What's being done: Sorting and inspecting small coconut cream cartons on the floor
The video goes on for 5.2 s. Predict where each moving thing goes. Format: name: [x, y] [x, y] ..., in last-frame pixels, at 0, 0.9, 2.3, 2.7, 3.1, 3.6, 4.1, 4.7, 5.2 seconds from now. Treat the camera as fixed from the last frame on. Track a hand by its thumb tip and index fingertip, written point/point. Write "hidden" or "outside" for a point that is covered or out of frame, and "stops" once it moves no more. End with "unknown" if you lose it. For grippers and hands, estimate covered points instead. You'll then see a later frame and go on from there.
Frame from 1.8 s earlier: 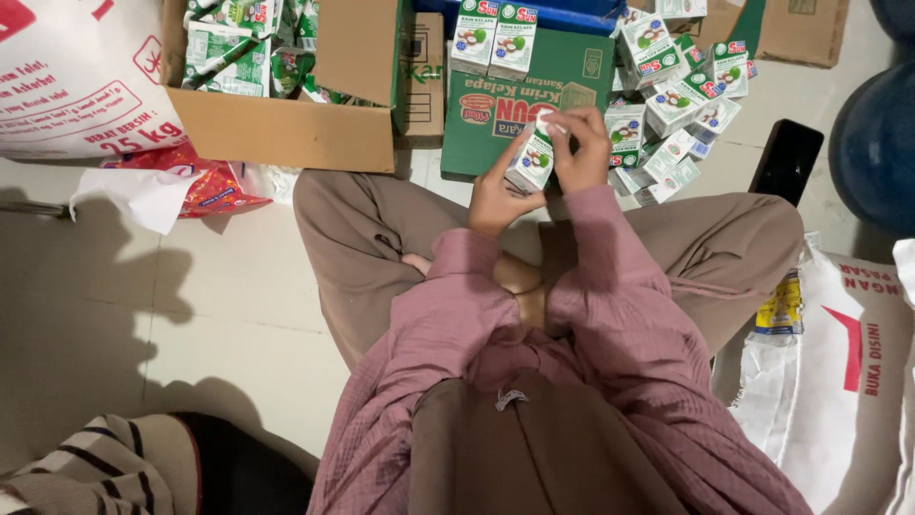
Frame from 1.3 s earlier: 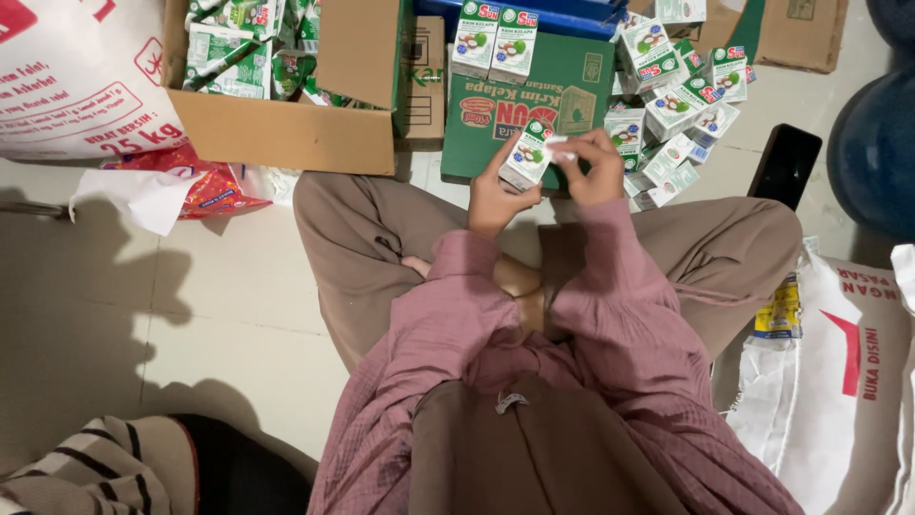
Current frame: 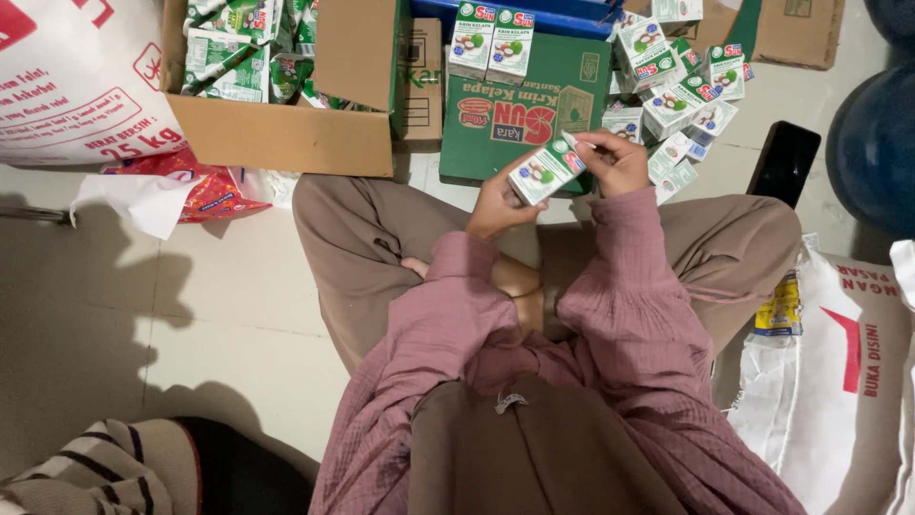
small white and green coconut cream carton: [546, 170] [542, 169] [519, 154] [531, 158] [521, 154] [532, 155] [529, 160] [521, 163] [507, 163]
small wad of white tissue: [572, 140] [571, 134] [526, 174] [556, 139] [518, 163] [543, 138] [545, 136] [543, 143] [525, 166]
left hand: [548, 209]/[535, 151] [540, 178]/[531, 135] [518, 166]/[505, 145] [526, 167]/[516, 149] [520, 168]/[508, 150] [523, 169]/[521, 152] [522, 170]/[517, 155] [529, 176]/[510, 154] [528, 173]/[501, 158]
right hand: [573, 147]/[573, 134] [576, 136]/[577, 125] [535, 165]/[525, 169] [554, 148]/[545, 146] [521, 159]/[517, 158] [550, 138]/[542, 137] [551, 136]/[544, 127] [540, 147]/[538, 135] [521, 160]/[514, 157]

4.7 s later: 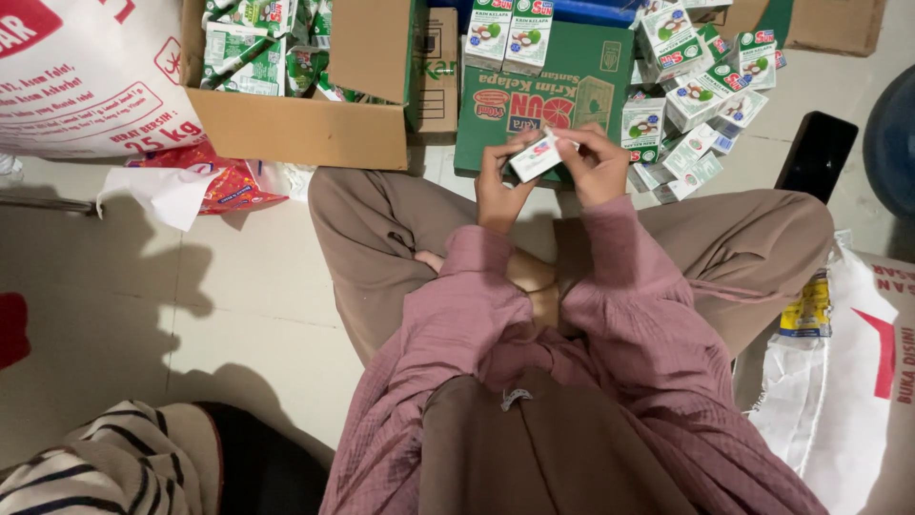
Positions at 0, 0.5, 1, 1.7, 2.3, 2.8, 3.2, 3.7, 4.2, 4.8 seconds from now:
small white and green coconut cream carton: [536, 157] [522, 158] [528, 166] [527, 157] [530, 157] [539, 165] [545, 146] [542, 135] [544, 148] [536, 154]
small wad of white tissue: [559, 137] [540, 160] [537, 156] [554, 141] [556, 135] [571, 140] [576, 128] [545, 151] [566, 129] [545, 128]
left hand: [545, 170]/[525, 148] [544, 167]/[516, 152] [548, 170]/[539, 147] [554, 165]/[532, 140] [553, 165]/[535, 141] [568, 189]/[541, 148] [559, 172]/[533, 131] [539, 171]/[519, 130] [546, 177]/[529, 136] [551, 172]/[528, 140]
right hand: [556, 141]/[555, 129] [537, 155]/[529, 151] [539, 161]/[535, 158] [559, 139]/[552, 139] [559, 135]/[550, 134] [568, 136]/[563, 128] [579, 127]/[577, 119] [552, 149]/[544, 149] [561, 129]/[558, 120] [544, 131]/[541, 122]

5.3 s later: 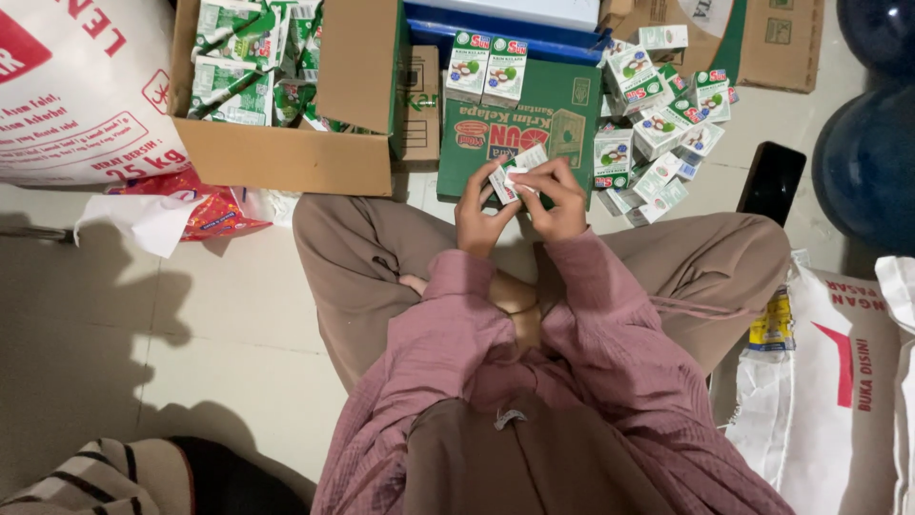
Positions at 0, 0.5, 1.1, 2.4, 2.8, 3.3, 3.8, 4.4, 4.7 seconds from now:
small white and green coconut cream carton: [516, 173] [518, 164] [516, 169] [521, 165] [523, 164] [518, 166] [519, 165] [518, 164] [528, 158]
small wad of white tissue: [515, 180] [518, 171] [543, 152] [547, 150] [551, 151] [554, 137] stops
left hand: [524, 198]/[498, 164] [515, 195]/[511, 170] [521, 200]/[500, 158] [519, 190]/[506, 160] [518, 193]/[506, 159] [537, 297]/[559, 253] [563, 307]/[603, 285] outside [541, 189]/[524, 146]
right hand: [516, 184]/[511, 176] [520, 173]/[518, 165] [544, 158]/[536, 156] [548, 151]/[539, 147] [549, 146]/[539, 147] [556, 138]/[555, 135] [553, 138]/[553, 135] [551, 138]/[550, 137] [553, 144]/[558, 135]

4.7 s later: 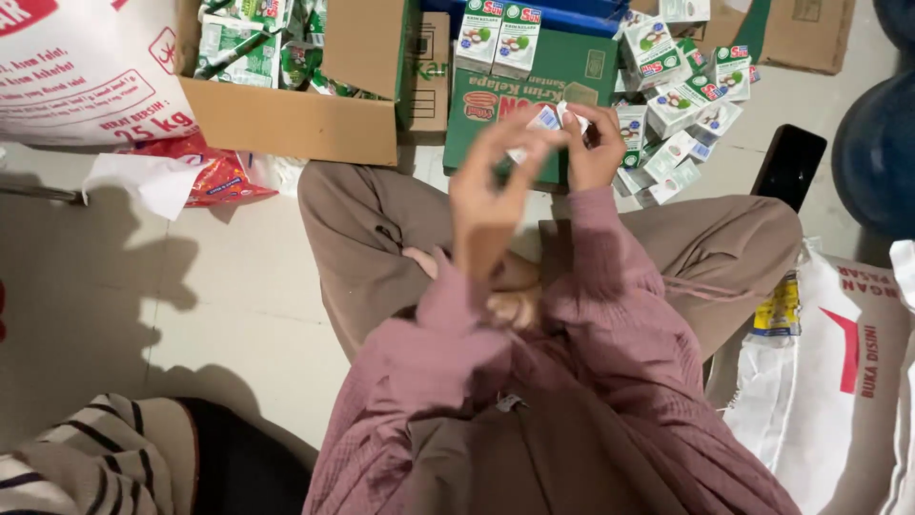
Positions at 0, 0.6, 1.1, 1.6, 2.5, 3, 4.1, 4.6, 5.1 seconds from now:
small white and green coconut cream carton: [539, 129] [525, 127] [521, 135] [518, 144] [527, 144] stops
small wad of white tissue: [569, 114] [560, 114] [519, 139] [509, 135] [549, 125] [568, 139] [524, 155] [537, 158] [566, 132]
left hand: [550, 151]/[534, 103] [516, 152]/[498, 119] [514, 173]/[503, 131] [517, 177]/[509, 141] [521, 180]/[512, 136] [528, 172]/[510, 136] [525, 177]/[511, 141] [532, 174]/[511, 130] [528, 171]/[512, 129]
right hand: [566, 115]/[571, 106] [561, 123]/[564, 107] [521, 142]/[515, 138] [514, 143]/[504, 141] [546, 130]/[544, 119] [560, 143]/[567, 131] [521, 155]/[518, 148] [534, 154]/[532, 151] [566, 136]/[568, 125]

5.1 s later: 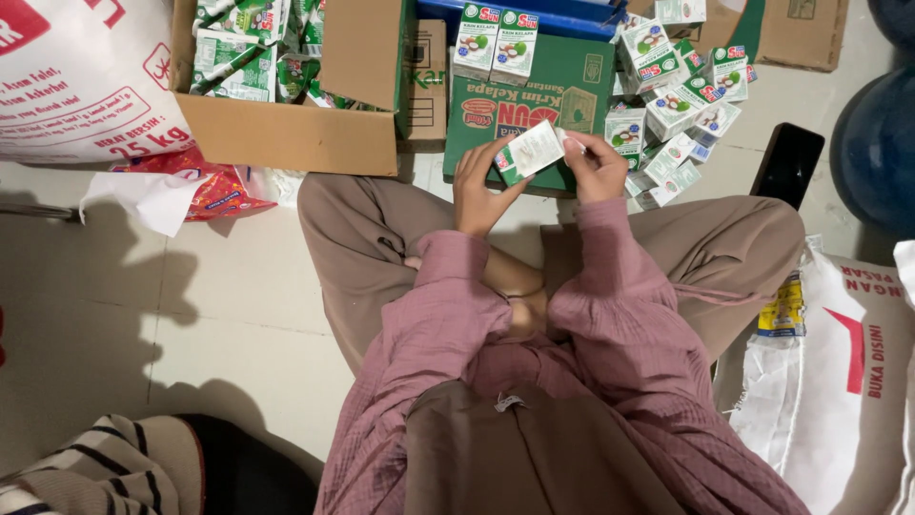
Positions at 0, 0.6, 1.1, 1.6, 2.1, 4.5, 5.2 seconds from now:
small white and green coconut cream carton: [529, 153] [514, 166] [516, 164] [517, 162] [505, 163] [517, 159] [512, 168]
small wad of white tissue: [565, 139] [536, 147] [546, 152] [548, 141] [527, 166] hidden [524, 162]
right hand: [565, 143]/[567, 132] [529, 159]/[529, 147] [538, 155]/[540, 142] [539, 146]/[542, 131] [520, 170]/[522, 155] unknown

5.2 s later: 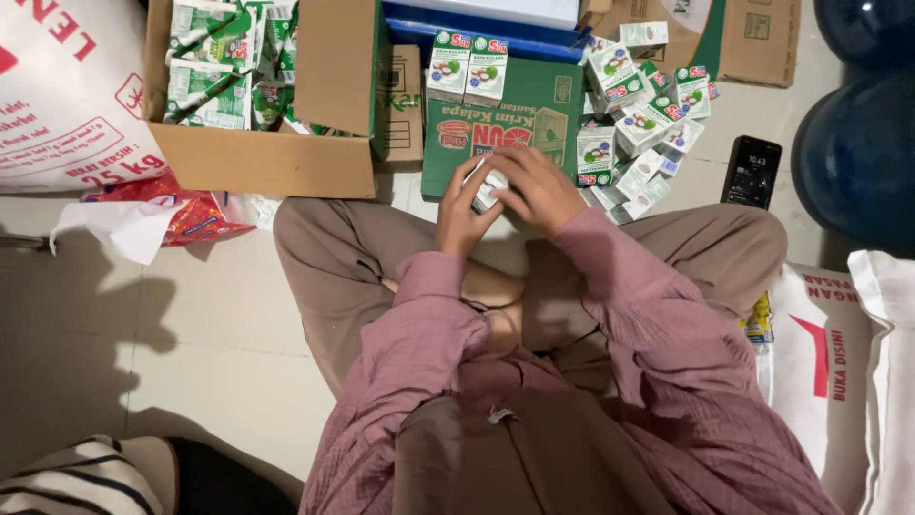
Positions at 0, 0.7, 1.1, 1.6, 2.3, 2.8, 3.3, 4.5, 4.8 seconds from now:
small wad of white tissue: [496, 179] [477, 176] [476, 189] [490, 194] [509, 201] [472, 187] [524, 158] [515, 174] [502, 166]
left hand: [503, 196]/[492, 162] [505, 197]/[462, 141] [506, 204]/[455, 141] [508, 198]/[471, 142] [502, 205]/[478, 147] [505, 199]/[475, 145] [508, 198]/[481, 151] [506, 194]/[478, 159] [507, 195]/[473, 163]
right hand: [490, 192]/[485, 159] [484, 184]/[478, 176] [490, 196]/[483, 201] [501, 190]/[499, 192] [494, 203]/[496, 194] [483, 191]/[476, 186] [522, 156]/[514, 149] [512, 175]/[508, 162] [505, 175]/[499, 166]

